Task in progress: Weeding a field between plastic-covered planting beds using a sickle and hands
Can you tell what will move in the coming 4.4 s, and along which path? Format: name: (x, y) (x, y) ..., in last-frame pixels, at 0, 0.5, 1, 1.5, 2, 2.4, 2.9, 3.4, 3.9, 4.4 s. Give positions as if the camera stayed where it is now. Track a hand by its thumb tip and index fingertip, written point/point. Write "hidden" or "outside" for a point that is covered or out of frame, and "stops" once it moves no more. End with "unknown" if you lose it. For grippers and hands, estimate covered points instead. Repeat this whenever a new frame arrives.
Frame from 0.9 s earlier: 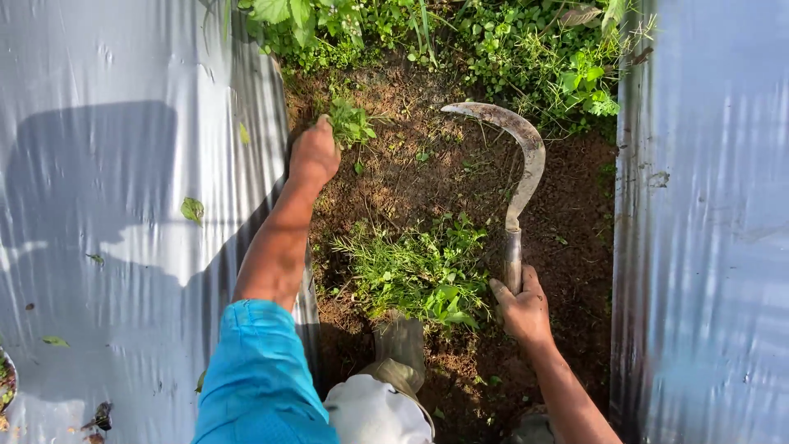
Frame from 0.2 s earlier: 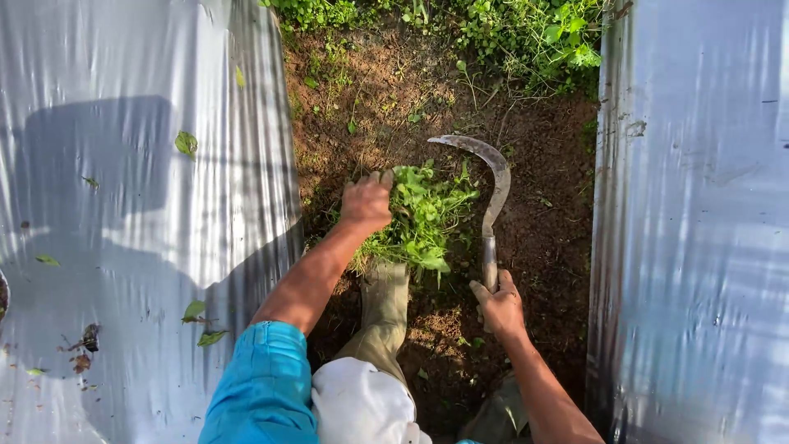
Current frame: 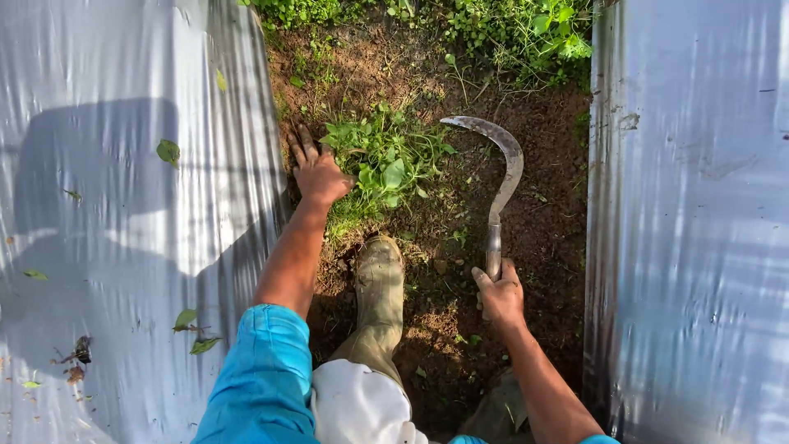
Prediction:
curved sickle with wooden handle: (503, 197) (456, 215) (490, 255) (580, 289) (453, 256) (439, 286) (619, 367) outside outside outside
bunch of green weeds: (380, 163) (416, 189) (432, 200) (452, 216) (424, 250) (409, 264) (423, 242) outside outside outside
left hand: (359, 180)/(328, 141) (379, 210)/(379, 187) (388, 211)/(395, 175) (400, 232)/(401, 210) (370, 269)/(416, 250) (394, 246)/(405, 244) (405, 247)/(414, 230) outside outside outside
right hand: (475, 270)/(484, 269) (447, 286)/(460, 278) (485, 348)/(502, 323) (534, 377)/(560, 352) (423, 329)/(446, 313) (437, 371)/(448, 351) outside/(568, 431) outside outside outside

